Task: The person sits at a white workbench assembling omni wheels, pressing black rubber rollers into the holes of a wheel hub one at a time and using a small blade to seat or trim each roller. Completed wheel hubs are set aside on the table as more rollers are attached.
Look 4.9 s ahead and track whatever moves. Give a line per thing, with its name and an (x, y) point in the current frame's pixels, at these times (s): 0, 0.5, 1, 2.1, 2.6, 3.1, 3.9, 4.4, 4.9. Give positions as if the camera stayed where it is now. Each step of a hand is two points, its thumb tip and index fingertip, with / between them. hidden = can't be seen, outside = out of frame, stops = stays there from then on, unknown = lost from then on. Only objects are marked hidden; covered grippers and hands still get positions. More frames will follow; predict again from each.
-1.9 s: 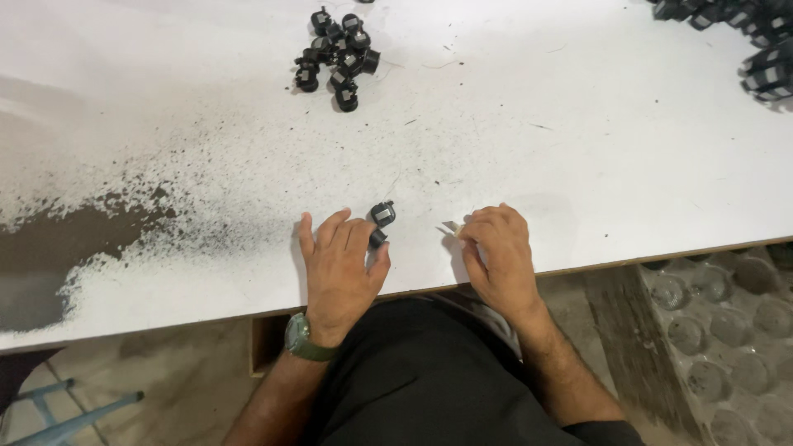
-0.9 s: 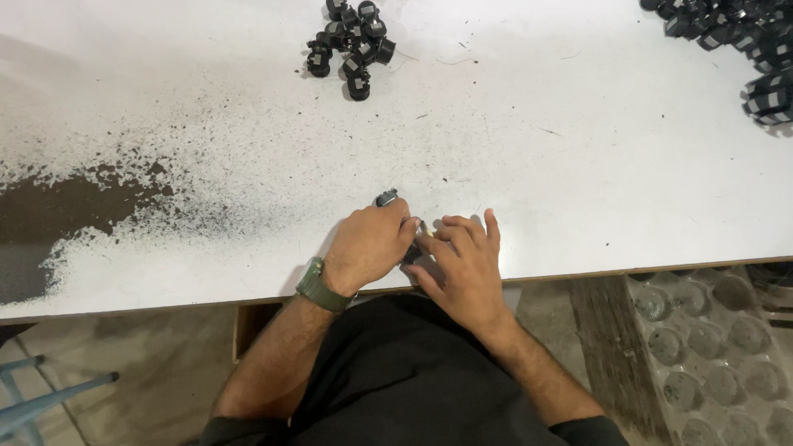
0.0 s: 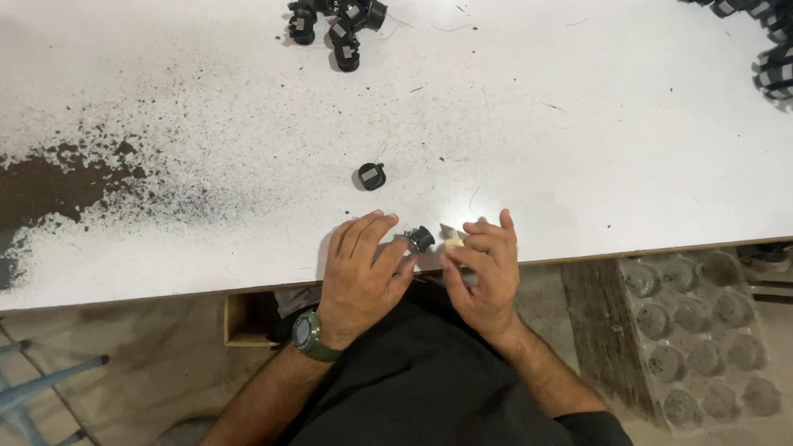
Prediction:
small blade with taped handle: (451, 237) (436, 268) (436, 269) (454, 229) (438, 223) (441, 226) (445, 275) (441, 276) (475, 217)
black spool-shaped roller: (420, 238) (421, 238) (422, 238) (419, 237) (424, 245) (427, 247) (427, 245) (425, 246) (473, 189)
left hand: (409, 262)/(403, 245) (406, 257)/(405, 245) (411, 251)/(408, 244) (388, 244)/(387, 211) (413, 250)/(409, 240) (416, 253)/(416, 243) (415, 260)/(405, 256) (411, 260)/(404, 254) (386, 187)/(352, 163)
right hand: (439, 256)/(446, 249) (428, 266)/(432, 259) (428, 266)/(431, 259) (446, 250)/(439, 238) (423, 259)/(428, 235) (422, 261)/(432, 237) (431, 268)/(436, 261) (429, 269)/(431, 262) (476, 229)/(472, 221)

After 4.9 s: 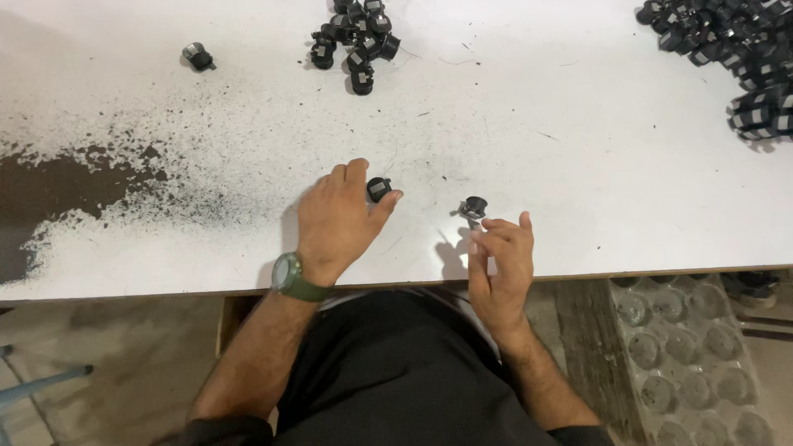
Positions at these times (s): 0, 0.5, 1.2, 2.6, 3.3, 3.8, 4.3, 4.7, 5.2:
small blade with taped handle: (475, 233) (435, 231) (438, 239) (435, 286) (434, 290) (451, 241) (439, 244) (439, 245) (445, 261)
black spool-shaped roller: (378, 188) (397, 252) (418, 254) stops
left hand: (392, 202)/(362, 178) (382, 255)/(405, 242) (406, 275)/(413, 254) (410, 268)/(412, 259) (405, 268)/(407, 259) (396, 260)/(393, 239) (403, 269)/(403, 257) (409, 259)/(408, 250) (403, 268)/(396, 263)
right hand: (475, 245)/(472, 236) (422, 272)/(424, 242) (418, 270)/(430, 249) (425, 283)/(431, 276) (425, 281)/(425, 279) (445, 269)/(440, 251) (419, 272)/(430, 251) (421, 277)/(429, 254) (434, 277)/(435, 266)

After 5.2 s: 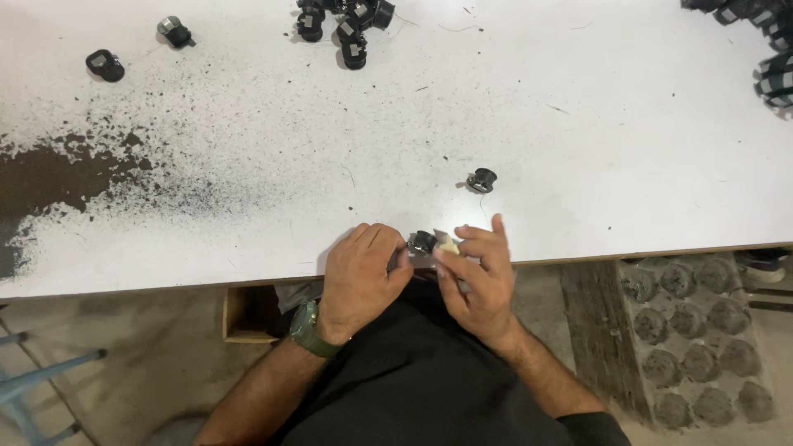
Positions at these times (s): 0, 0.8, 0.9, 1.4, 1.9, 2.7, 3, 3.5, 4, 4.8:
small blade with taped handle: (447, 245) (441, 274) (440, 273) (462, 230) (436, 235) (432, 217) (433, 223) (451, 229) (441, 275) (438, 287)
black spool-shaped roller: (423, 242) (425, 242) (425, 241) (497, 191) stops
black spool-shaped roller: (175, 32) (175, 32) (175, 32) (175, 32) (229, 50) (409, 233) (413, 242) stops
left hand: (404, 254)/(395, 249) (408, 257)/(401, 254) (407, 258)/(403, 253) (258, 153)/(232, 131) (248, 46)/(237, 47) (408, 233)/(409, 220) (391, 262)/(407, 240) (407, 260)/(405, 246) stops
right hand: (436, 262)/(437, 251) (427, 265)/(428, 257) (429, 266)/(428, 259) (463, 235)/(466, 223) (434, 241)/(432, 227) (414, 255)/(420, 223) (417, 258)/(429, 234) (428, 262)/(439, 243) (429, 270)/(432, 260) (425, 275)/(428, 270)

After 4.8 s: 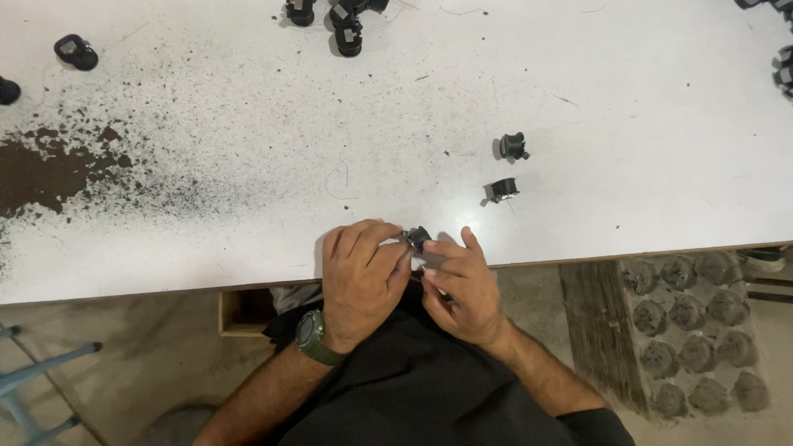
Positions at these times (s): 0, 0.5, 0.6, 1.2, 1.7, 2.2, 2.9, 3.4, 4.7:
small blade with taped handle: (439, 289) (435, 275) (434, 274) (433, 220) (429, 232) (435, 233) (438, 229) (438, 228) (472, 252)
black spool-shaped roller: (416, 238) (412, 239) (412, 240) (418, 240) (415, 254) (416, 253) (419, 251) (419, 249) (456, 220)
left hand: (405, 254)/(402, 246) (403, 255)/(406, 244) (403, 255)/(404, 245) (400, 246)/(401, 234) (401, 241)/(399, 238) (396, 260)/(394, 259) (399, 251)/(396, 238) (399, 251)/(396, 248) (421, 259)/(421, 246)
right hand: (425, 275)/(428, 272) (427, 265)/(426, 261) (426, 265)/(425, 260) (416, 257)/(422, 227) (413, 268)/(418, 244) (411, 265)/(424, 244) (416, 264)/(427, 241) (416, 263)/(426, 240) (465, 247)/(465, 238)

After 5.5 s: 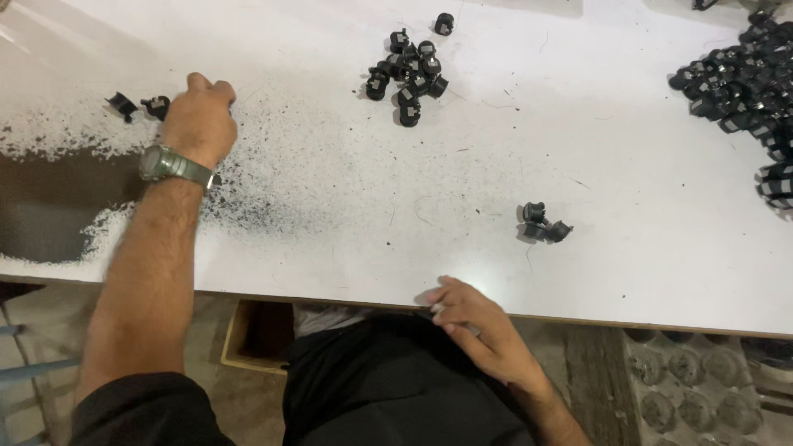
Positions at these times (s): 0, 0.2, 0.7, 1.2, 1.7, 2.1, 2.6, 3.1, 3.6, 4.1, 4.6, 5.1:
small blade with taped handle: (435, 307) (471, 283) (476, 272) (485, 278) (471, 318) (469, 320) (467, 329) (466, 304) (473, 276) (471, 281) (473, 278) (472, 317)
black spool-shaped roller: (227, 105) (327, 175) (457, 282) (458, 282) (456, 282) (458, 284) (454, 286) (457, 284) (460, 285) stops
left hand: (222, 119)/(228, 99) (331, 192)/(330, 176) (433, 299)/(445, 265) (442, 302)/(439, 287) (443, 301)/(443, 289) (448, 299)/(451, 291) (441, 299)/(441, 289) (436, 295)/(436, 284) (449, 287)/(447, 279) (449, 291)/(447, 282) (439, 293)/(435, 286) (449, 301)/(443, 296)
right hand: (447, 325)/(436, 321) (471, 306)/(464, 294) (454, 302)/(468, 281) (463, 302)/(473, 286) (459, 312)/(465, 304) (458, 314)/(465, 305) (456, 318)/(461, 312) (467, 309)/(466, 303) (453, 303)/(465, 280) (449, 307)/(461, 286) (455, 308)/(467, 284) (462, 311)/(469, 302)

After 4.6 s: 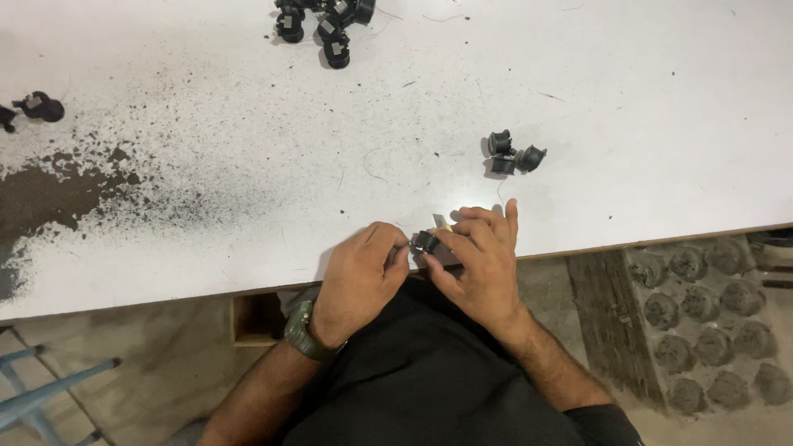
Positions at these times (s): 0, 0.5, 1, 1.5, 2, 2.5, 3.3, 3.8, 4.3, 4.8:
small blade with taped handle: (442, 225) (446, 268) (491, 195) (385, 285) (453, 231) (471, 224) (440, 225) (443, 254) (440, 274) (443, 280)
black spool-shaped roller: (424, 243) (429, 242) (472, 180) (486, 171) stops
black spool-shaped roller: (43, 107) (43, 107) (43, 107) (56, 103) (364, 182) (376, 191) (422, 246) (419, 240) stops
black spool-shaped roller: (5, 118) (5, 118) (5, 118) (4, 102) (166, 127) (352, 154) stops
left hand: (406, 250)/(400, 244) (418, 256)/(410, 252) (392, 233)/(387, 222) (111, 98)/(53, 69) (404, 226)/(386, 164) (398, 212)/(364, 197) (405, 260)/(414, 235) (410, 257)/(407, 247) (410, 262)/(408, 259) (406, 256)/(404, 249)
right hand: (429, 260)/(436, 233) (435, 263)/(439, 254) (487, 196)/(491, 187) (377, 291)/(369, 281) (454, 240)/(455, 226) (470, 234)/(473, 222) (419, 260)/(430, 237) (434, 267)/(439, 260) (429, 268)/(432, 261) (432, 272)/(435, 268)

